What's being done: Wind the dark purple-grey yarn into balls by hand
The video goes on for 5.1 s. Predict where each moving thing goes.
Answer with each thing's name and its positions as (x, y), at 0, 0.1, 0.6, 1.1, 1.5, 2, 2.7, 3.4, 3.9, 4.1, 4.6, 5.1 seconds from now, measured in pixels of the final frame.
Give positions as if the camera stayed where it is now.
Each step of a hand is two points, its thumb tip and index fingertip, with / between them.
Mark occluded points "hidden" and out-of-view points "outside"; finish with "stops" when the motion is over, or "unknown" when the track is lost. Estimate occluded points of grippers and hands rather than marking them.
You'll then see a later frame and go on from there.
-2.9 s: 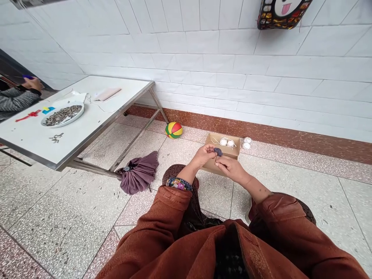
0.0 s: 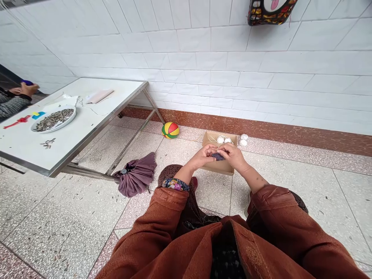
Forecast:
dark purple-grey yarn bundle: (218, 157) (219, 157) (211, 149) (215, 152) (220, 155) (212, 149) (214, 150) (221, 156) (213, 152) (220, 157) (213, 151) (217, 154)
left hand: (218, 160)/(217, 149) (218, 160)/(219, 149) (213, 155)/(211, 149) (217, 155)/(216, 153) (216, 156)/(217, 148) (212, 152)/(210, 149) (214, 155)/(211, 146) (218, 162)/(217, 146) (215, 157)/(210, 146) (219, 163)/(218, 149) (214, 155)/(210, 145) (216, 159)/(214, 146)
right hand: (218, 150)/(218, 152) (220, 148)/(220, 151) (214, 158)/(212, 160) (217, 155)/(215, 156) (219, 148)/(219, 151) (216, 156)/(215, 157) (218, 151)/(218, 154) (223, 145)/(222, 148) (215, 157)/(212, 159) (221, 150)/(219, 152) (213, 161)/(211, 163) (221, 152)/(220, 154)

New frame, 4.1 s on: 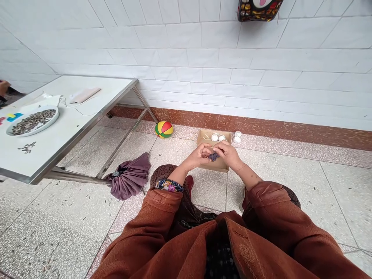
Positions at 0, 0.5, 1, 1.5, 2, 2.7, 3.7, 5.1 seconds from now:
dark purple-grey yarn bundle: (213, 156) (206, 149) (211, 152) (206, 154) (205, 148) (205, 148) (205, 150) (213, 158)
left hand: (212, 162)/(211, 148) (208, 154)/(203, 144) (209, 157)/(207, 145) (210, 158)/(206, 147) (205, 152)/(201, 144) (205, 153)/(201, 145) (206, 154)/(201, 146) (210, 163)/(210, 148)
right hand: (214, 148)/(212, 150) (206, 160)/(205, 161) (215, 151)/(214, 153) (209, 153)/(207, 155) (206, 158)/(205, 161) (208, 156)/(207, 158) (206, 159)/(204, 162) (213, 147)/(212, 149)

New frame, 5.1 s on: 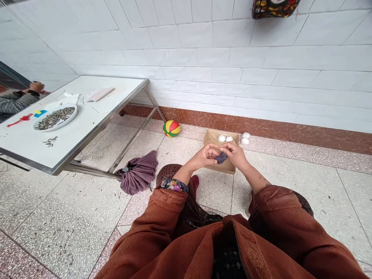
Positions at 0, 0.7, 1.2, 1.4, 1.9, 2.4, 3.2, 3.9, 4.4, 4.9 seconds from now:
dark purple-grey yarn bundle: (221, 158) (214, 151) (216, 150) (212, 148) (220, 155) (215, 148) (217, 153) (218, 153) (215, 154) (215, 150)
left hand: (219, 163)/(218, 149) (214, 154)/(212, 148) (216, 154)/(215, 148) (213, 153)/(210, 147) (219, 159)/(219, 154) (213, 152)/(214, 146) (217, 156)/(218, 149) (217, 158)/(214, 152) (217, 160)/(214, 153) (214, 155)/(212, 148)
right hand: (221, 148)/(220, 150) (216, 157)/(215, 160) (216, 157)/(216, 160) (213, 162)/(212, 165) (222, 147)/(222, 150) (215, 159)/(212, 159) (219, 155)/(216, 156) (221, 151)/(219, 154) (216, 160)/(212, 161) (214, 161)/(213, 162)

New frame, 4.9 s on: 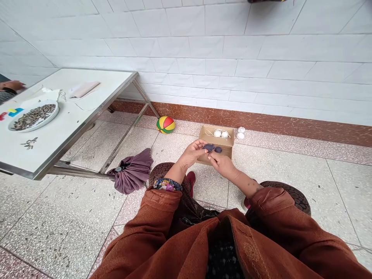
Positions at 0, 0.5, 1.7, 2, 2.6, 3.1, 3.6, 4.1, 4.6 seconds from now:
dark purple-grey yarn bundle: (209, 147) (212, 156) (213, 153) (211, 150) (212, 153) (213, 151) (207, 149) (212, 165) (209, 173)
left hand: (208, 152)/(206, 145) (213, 161)/(211, 154) (211, 157)/(212, 147) (209, 153)/(211, 146) (213, 157)/(212, 150) (213, 154)/(212, 148) (208, 151)/(208, 146) (214, 170)/(211, 165) (213, 177)/(209, 169)
right hand: (209, 158)/(208, 159) (214, 151)/(212, 153) (216, 148)/(213, 151) (213, 152)/(209, 152) (215, 147)/(213, 150) (216, 145)/(215, 149) (209, 158)/(207, 159) (213, 158)/(213, 161) (213, 183)/(209, 182)

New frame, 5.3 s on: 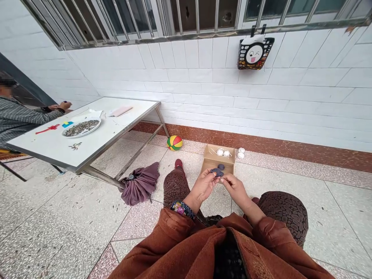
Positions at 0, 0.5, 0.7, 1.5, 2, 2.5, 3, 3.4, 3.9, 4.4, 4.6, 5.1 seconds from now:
dark purple-grey yarn bundle: (217, 172) (226, 185) (220, 176) (216, 177) (220, 172) (226, 180) (217, 174) (223, 178) (217, 174) (223, 177) (219, 173) (225, 181)
left hand: (218, 174)/(215, 172) (227, 187)/(224, 182) (220, 178)/(217, 175) (219, 181)/(215, 175) (221, 173)/(217, 168) (226, 182)/(224, 175) (219, 177)/(218, 171) (223, 180)/(223, 171) (219, 177)/(218, 171) (222, 179)/(222, 173) (220, 177)/(218, 170) (225, 183)/(223, 171)
right hand: (222, 180)/(221, 181) (227, 175)/(226, 179) (225, 179)/(224, 182) (217, 185)/(216, 188) (223, 180)/(221, 183) (227, 169)/(227, 172) (220, 185)/(218, 187) (225, 176)/(224, 180) (218, 184)/(215, 186) (225, 178)/(224, 181) (224, 182)/(221, 185) (226, 174)/(224, 177)

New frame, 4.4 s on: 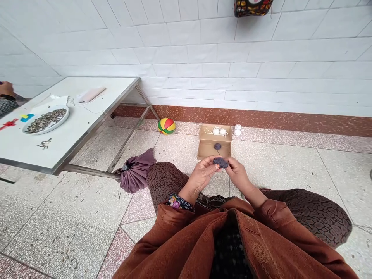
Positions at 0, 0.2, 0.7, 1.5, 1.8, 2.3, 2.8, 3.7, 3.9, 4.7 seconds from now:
dark purple-grey yarn bundle: (221, 163) (217, 159) (224, 167) (222, 166) (219, 162) (224, 169) (218, 162) (222, 167) (219, 163) (224, 170)
left hand: (220, 166)/(219, 158) (217, 164)/(215, 156) (223, 171)/(220, 157) (222, 169)/(222, 158) (219, 166)/(217, 160) (224, 173)/(222, 158) (221, 167)/(218, 160) (224, 173)/(222, 161) (221, 169)/(218, 161) (225, 176)/(226, 163)
right hand: (223, 163)/(222, 166) (222, 168)/(219, 171) (224, 159)/(222, 162) (226, 162)/(225, 165) (223, 168)/(221, 171) (226, 162)/(225, 165) (223, 169)/(222, 172) (226, 165)/(225, 167) (222, 172)/(221, 174) (225, 165)/(225, 169)

